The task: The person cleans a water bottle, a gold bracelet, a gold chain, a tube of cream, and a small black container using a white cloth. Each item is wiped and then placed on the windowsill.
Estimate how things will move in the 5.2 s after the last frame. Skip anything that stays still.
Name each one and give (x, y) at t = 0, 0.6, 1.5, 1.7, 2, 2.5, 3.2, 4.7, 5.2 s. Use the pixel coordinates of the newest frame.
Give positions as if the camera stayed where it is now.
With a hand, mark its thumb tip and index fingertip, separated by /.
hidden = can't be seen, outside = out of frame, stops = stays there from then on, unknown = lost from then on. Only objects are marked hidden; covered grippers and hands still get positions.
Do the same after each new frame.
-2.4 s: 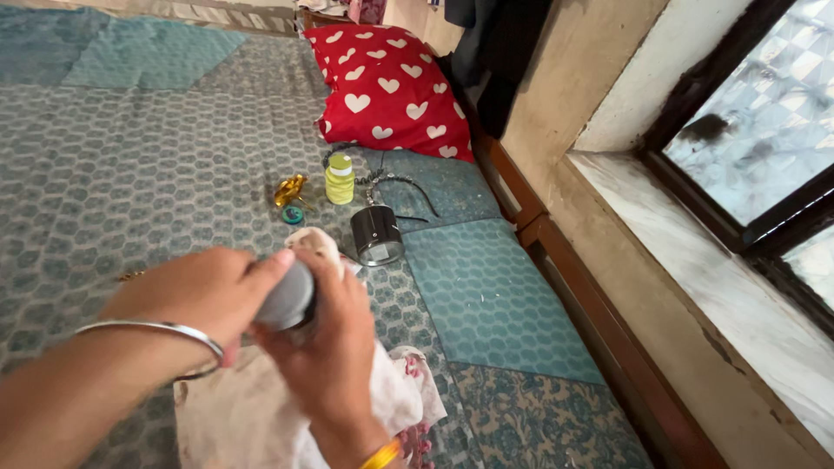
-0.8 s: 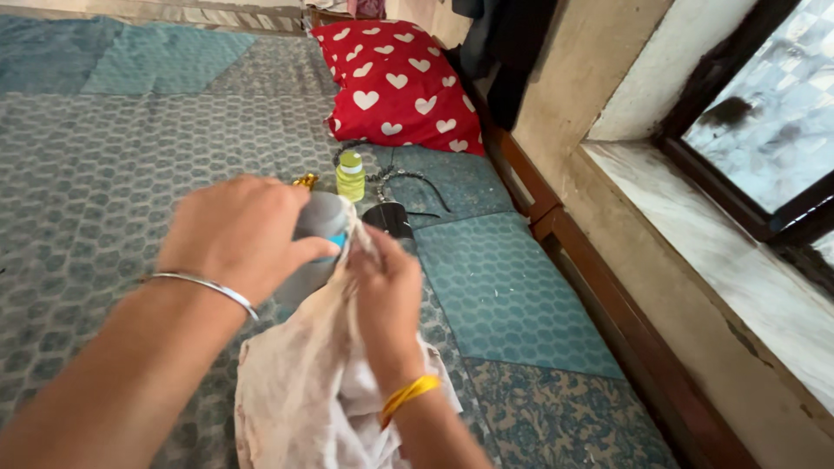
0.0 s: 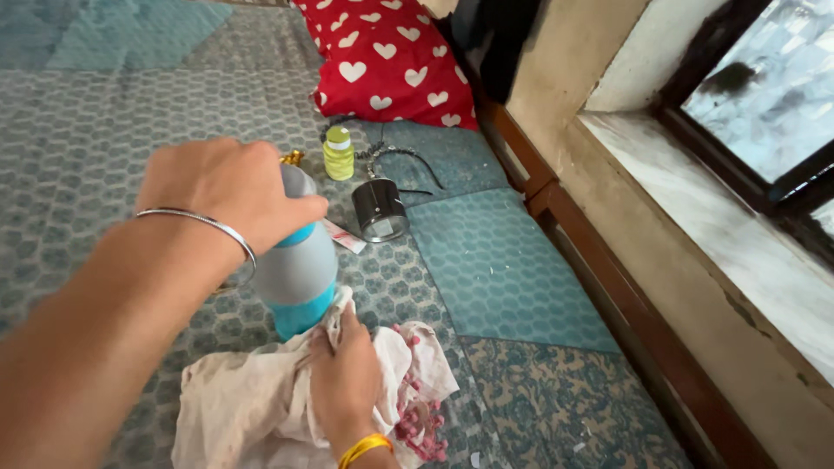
teal and grey water bottle: (294, 261) (287, 275) (280, 197) (255, 208) (264, 217) (275, 192) (286, 179) (341, 220) (442, 202)
white cloth with pink trim: (293, 397) (340, 389) (327, 367) (326, 379) (329, 380) (316, 384) (376, 346) (479, 389) (479, 389)
left hand: (311, 206)/(260, 194) (294, 226)/(214, 208) (268, 129)/(203, 112) (260, 110)/(201, 88) (239, 150)/(179, 117) (277, 140)/(204, 100) (240, 101)/(176, 155) (379, 136)/(313, 112) (511, 110)/(461, 70)
right hand: (317, 322)/(345, 292) (296, 327)/(328, 296) (406, 254)/(383, 263) (385, 269)/(351, 289) (403, 272)/(370, 281) (399, 267)/(377, 278) (283, 230)/(322, 158) (314, 171)/(323, 153) (428, 182)/(441, 130)

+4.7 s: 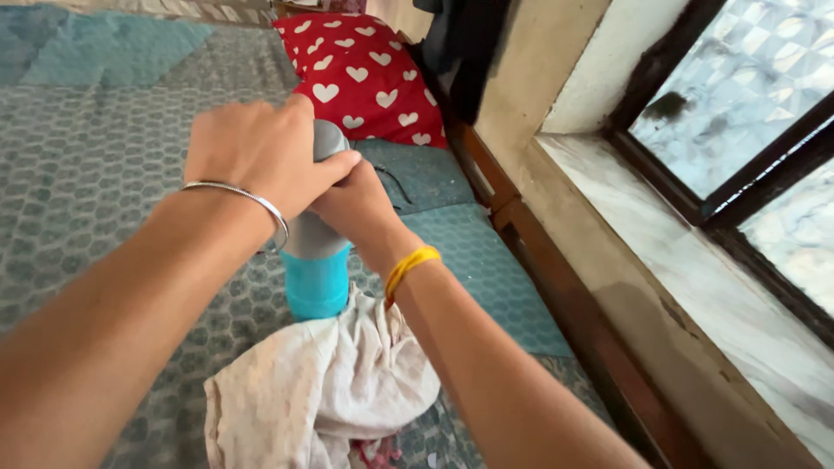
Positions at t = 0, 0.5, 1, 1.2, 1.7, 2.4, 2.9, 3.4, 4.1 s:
teal and grey water bottle: (317, 232) (421, 220) (762, 230) outside outside outside outside outside outside
left hand: (351, 158)/(293, 136) (462, 139)/(421, 105) (764, 134)/(705, 89) outside/(829, 101) outside outside outside outside outside
right hand: (293, 187)/(302, 171) (394, 199)/(406, 154) (669, 171)/(675, 132) (784, 182)/(787, 146) outside outside outside outside outside

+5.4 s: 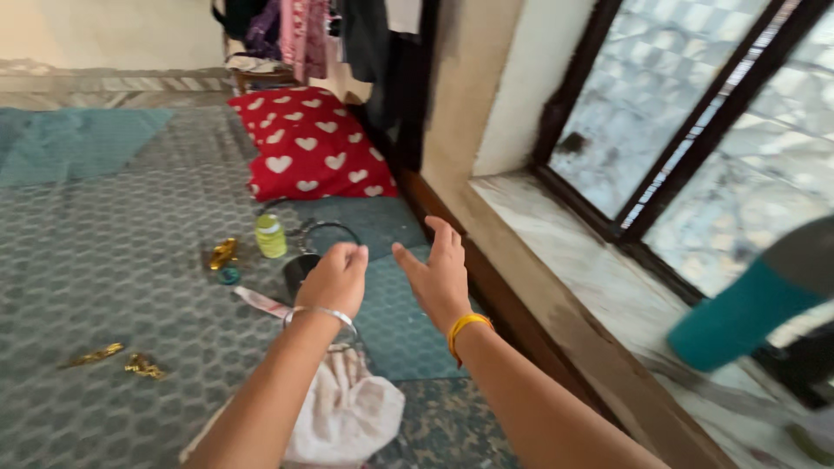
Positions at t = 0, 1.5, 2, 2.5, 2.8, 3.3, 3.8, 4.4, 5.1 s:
white cloth with pink trim: (332, 414) (356, 430) (364, 391) (315, 412) (307, 405) (300, 413) (305, 424) (305, 429) (297, 421)
gold chain-link wristwatch: (143, 367) (143, 367) (180, 370) hidden hidden hidden (214, 309) (209, 327) (221, 317)
left hand: (362, 250)/(354, 254) (142, 380)/(132, 354) (169, 383)/(165, 368) (217, 346)/(224, 341) (213, 312)/(220, 305) (211, 325)/(217, 320) (206, 321)/(205, 319) (213, 323)/(197, 320) (218, 330)/(216, 311)
right hand: (396, 250)/(430, 222) (220, 454)/(214, 439) (228, 428)/(237, 415) (216, 329)/(231, 326) (220, 302)/(232, 286) (233, 312)/(232, 310) (257, 326)/(256, 327) (260, 337)/(260, 337) (236, 318)/(244, 317)

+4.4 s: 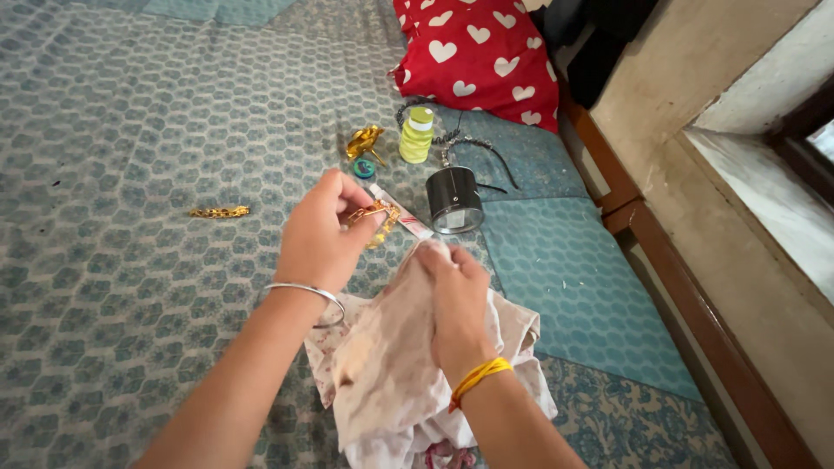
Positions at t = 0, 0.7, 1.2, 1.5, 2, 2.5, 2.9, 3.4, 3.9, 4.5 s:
white cloth with pink trim: (404, 358) (399, 345) (400, 352) (404, 346) (401, 344) (403, 343) (409, 341) (411, 333) (405, 344) (406, 348)
gold chain-link wristwatch: (378, 219) (396, 210) (404, 211) (382, 233) (385, 222) (389, 209) (392, 198) hidden hidden hidden
left hand: (378, 215)/(361, 205) (382, 226)/(385, 201) (379, 233)/(375, 200) (380, 238)/(384, 207) (380, 222)/(389, 215) (394, 195)/(380, 207) (398, 173)/(391, 215) (403, 161)/(399, 192) (406, 170)/(398, 205) (390, 185)/(376, 226)
right hand: (423, 251)/(420, 249) (406, 217)/(413, 219) (404, 217)/(417, 216) (416, 216)/(409, 215) (396, 218)/(396, 215) (412, 214)/(395, 222) (416, 211)/(388, 213) (410, 194)/(387, 205) (403, 205)/(387, 215) (407, 212)/(387, 221)

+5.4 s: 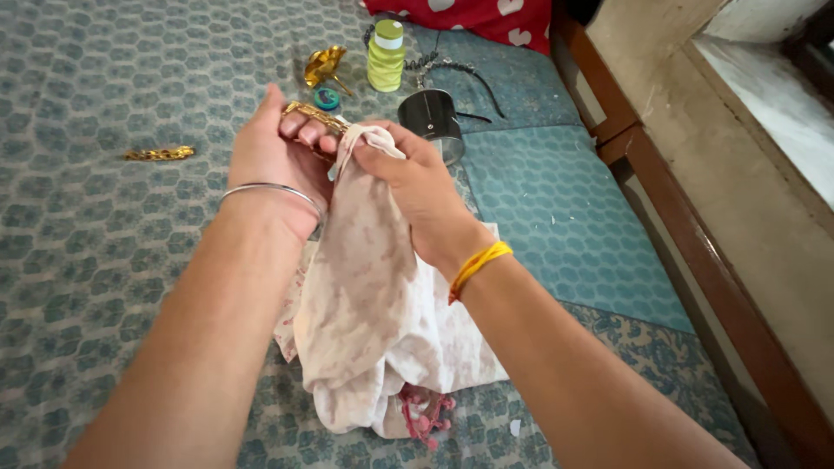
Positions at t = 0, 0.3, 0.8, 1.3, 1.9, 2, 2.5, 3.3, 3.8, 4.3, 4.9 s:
gold chain-link wristwatch: (317, 120) (337, 178) (382, 134) (374, 142) (351, 135) (347, 157) (367, 166) (370, 151) (373, 141) (362, 131) (373, 146)
left hand: (277, 78)/(292, 127) (344, 96)/(341, 137) (371, 86)/(368, 147) (366, 102)/(353, 148) (340, 104)/(357, 147) (340, 105)/(360, 156) (364, 143)/(374, 139) (330, 85)/(331, 107) (352, 102)/(351, 103) (390, 142)/(357, 95) (378, 147)/(374, 144)
right hand: (362, 146)/(351, 136) (367, 145)/(360, 151) (386, 153)/(375, 161) (381, 154)/(374, 161) (384, 158)/(371, 152) (381, 152)/(372, 149) (389, 126)/(392, 139) (363, 128)/(367, 138) (399, 108)/(391, 132) (414, 116)/(382, 125) (393, 146)/(373, 146)

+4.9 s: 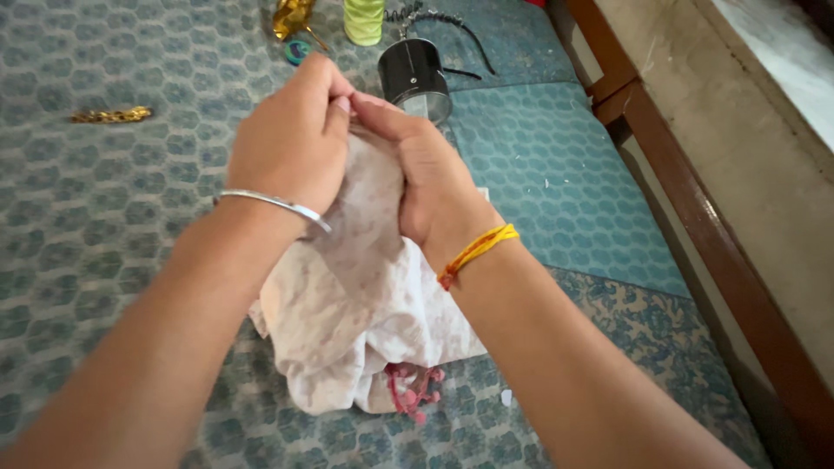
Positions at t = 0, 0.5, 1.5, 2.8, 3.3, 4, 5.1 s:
white cloth with pink trim: (361, 276) (366, 278) (366, 247) (352, 264) (359, 282) (362, 286) (365, 290)
gold chain-link wristwatch: (341, 93) (352, 108) hidden (359, 93) (363, 123) (366, 117) hidden
left hand: (346, 94)/(342, 90) (357, 135)/(333, 122) (322, 112)/(326, 103) (337, 49)/(332, 20) (332, 116)/(325, 90) (345, 139)/(336, 131) (337, 117)/(326, 126)
right hand: (365, 94)/(343, 95) (361, 93)/(363, 81) (348, 79)/(337, 35) (362, 118)/(338, 96) (373, 125)/(375, 88) (388, 124)/(374, 122) (363, 118)/(364, 112)

